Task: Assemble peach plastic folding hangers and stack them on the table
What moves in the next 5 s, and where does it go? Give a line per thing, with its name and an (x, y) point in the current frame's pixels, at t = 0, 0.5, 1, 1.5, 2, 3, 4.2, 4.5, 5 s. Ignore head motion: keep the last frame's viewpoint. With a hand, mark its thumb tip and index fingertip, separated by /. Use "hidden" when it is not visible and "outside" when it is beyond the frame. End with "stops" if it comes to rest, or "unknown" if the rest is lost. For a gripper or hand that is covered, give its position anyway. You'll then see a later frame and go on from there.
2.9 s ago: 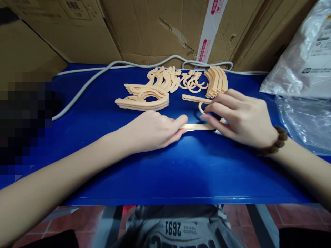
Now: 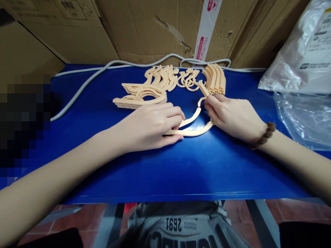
peach folding hanger with hook: (202, 121) (202, 121) (200, 120) (200, 121) (199, 121) (196, 125) (179, 128) (177, 126) (177, 125)
left hand: (183, 133)/(174, 131) (181, 132)/(175, 131) (181, 127)/(173, 124) (180, 124)/(175, 125) (178, 124)/(177, 126) (178, 124)/(182, 124) (179, 119)/(180, 120) (178, 115)/(178, 116) (178, 114)/(176, 115)
right hand: (207, 107)/(206, 104) (206, 107)/(205, 102) (206, 108)/(204, 101) (205, 110)/(202, 100) (204, 111)/(203, 103) (198, 117)/(202, 115) (194, 135)/(199, 124) (196, 132)/(201, 131) (199, 133)/(202, 135)

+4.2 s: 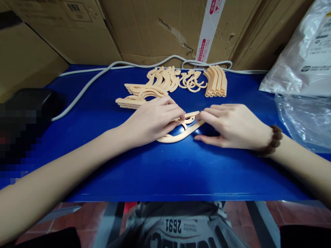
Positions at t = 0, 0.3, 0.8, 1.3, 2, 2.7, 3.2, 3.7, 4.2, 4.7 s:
small curved peach hanger extension piece: hidden hidden hidden hidden hidden hidden (177, 80) (207, 100) (230, 116) (228, 102)
left hand: (181, 120)/(182, 121) (180, 116)/(179, 117) (180, 115)/(178, 116) (181, 115)/(178, 116) (181, 114)/(177, 116) (181, 114)/(177, 116) (180, 114)/(177, 116) (180, 114)/(177, 116) (181, 115)/(178, 116) (191, 126)/(188, 121)
right hand: (195, 136)/(200, 125) (197, 133)/(202, 132) (200, 134)/(203, 136) (205, 114)/(202, 113) (179, 69)/(182, 73) (179, 71)/(183, 73) (179, 68)/(182, 67) (204, 87)/(206, 86) (225, 97)/(223, 93) (218, 111)/(220, 100)

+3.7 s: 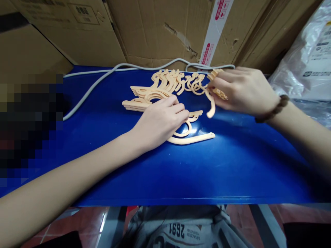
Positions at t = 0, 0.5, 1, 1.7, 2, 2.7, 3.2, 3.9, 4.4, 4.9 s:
peach folding hanger with hook: (185, 130) (186, 130) (191, 131) (192, 130) (192, 130) (194, 126) stops
small curved peach hanger extension piece: (212, 103) (237, 121) (235, 107) (226, 115) (224, 120) (219, 122) (223, 123) (220, 125) (218, 126) (219, 128)
left hand: (186, 117)/(182, 119) (187, 118)/(184, 119) (198, 130)/(194, 124) (200, 142)/(197, 136) (199, 142)/(196, 139) (200, 135)/(196, 134) (200, 135)/(198, 134) stops
right hand: (210, 91)/(211, 90) (232, 102)/(230, 97) (225, 115)/(227, 105) (219, 118)/(221, 116) (217, 122)/(219, 122) (217, 124)/(225, 133) (212, 133)/(220, 136) (213, 132)/(217, 133) (213, 132)/(216, 130) (211, 130)/(219, 127)

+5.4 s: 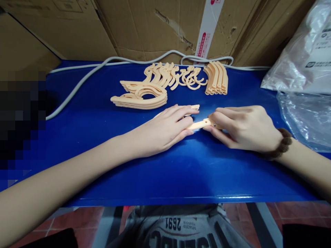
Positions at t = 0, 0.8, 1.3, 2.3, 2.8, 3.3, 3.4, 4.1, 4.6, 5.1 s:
peach folding hanger with hook: (188, 123) (190, 126) (190, 128) (184, 131) (184, 131) (184, 132) (184, 132) (184, 136) (184, 136) (184, 128)
small curved peach hanger extension piece: (216, 125) (219, 130) (221, 135) (215, 116) (214, 116) (213, 126) (213, 128) (192, 144) (190, 149) (190, 139)
left hand: (192, 131)/(191, 131) (192, 135)/(189, 137) (192, 138)/(189, 141) (185, 127)/(191, 115) (185, 126)/(191, 116) (186, 125)/(191, 115) (186, 125)/(191, 115) (188, 125)/(191, 116) (187, 124)/(191, 115) (187, 117)/(192, 115)
right hand: (206, 126)/(215, 126) (206, 132)/(213, 134) (208, 136)/(218, 139) (197, 167)/(210, 147) (198, 167)/(209, 146) (209, 135)/(217, 126) (207, 140)/(215, 129) (196, 168)/(198, 154) (198, 165)/(194, 157) (203, 142)/(197, 142)

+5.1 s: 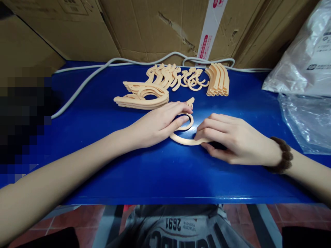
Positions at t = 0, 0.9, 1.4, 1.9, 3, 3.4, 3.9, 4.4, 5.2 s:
peach folding hanger with hook: (185, 129) (184, 128) (189, 128) (194, 131) (195, 119) (195, 120) (195, 120) (194, 120) (143, 87)
small curved peach hanger extension piece: (191, 140) (191, 133) (195, 130) (185, 133) (182, 127) (183, 128) (182, 127) (182, 127) hidden
left hand: (188, 118)/(193, 116) (187, 121)/(197, 111) (179, 120)/(197, 109) (191, 146)/(199, 110) (191, 139)/(198, 99) (189, 137)/(198, 100) (182, 130)/(198, 100) (189, 138)/(200, 100) (139, 102)/(143, 72)
right hand: (204, 142)/(199, 143) (207, 133)/(200, 133) (209, 124)/(205, 121) (202, 145)/(197, 130) (209, 115)/(219, 126) (207, 115)/(222, 125) (208, 115)/(221, 126) (208, 116)/(220, 126) (201, 137)/(193, 123)

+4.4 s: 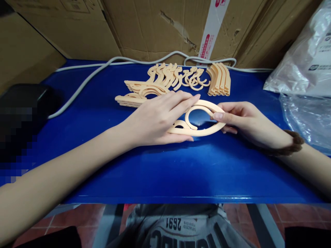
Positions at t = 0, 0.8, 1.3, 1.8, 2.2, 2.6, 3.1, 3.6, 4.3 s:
peach folding hanger with hook: (196, 119) (145, 86) (146, 90) stops
left hand: (190, 138)/(202, 100) (140, 101)/(144, 71) (140, 101)/(147, 76) (146, 103)/(149, 77) (147, 103)/(149, 77) (148, 103)/(149, 77) (140, 104)/(143, 74) stops
right hand: (210, 115)/(221, 126) (202, 137)/(194, 123) stops

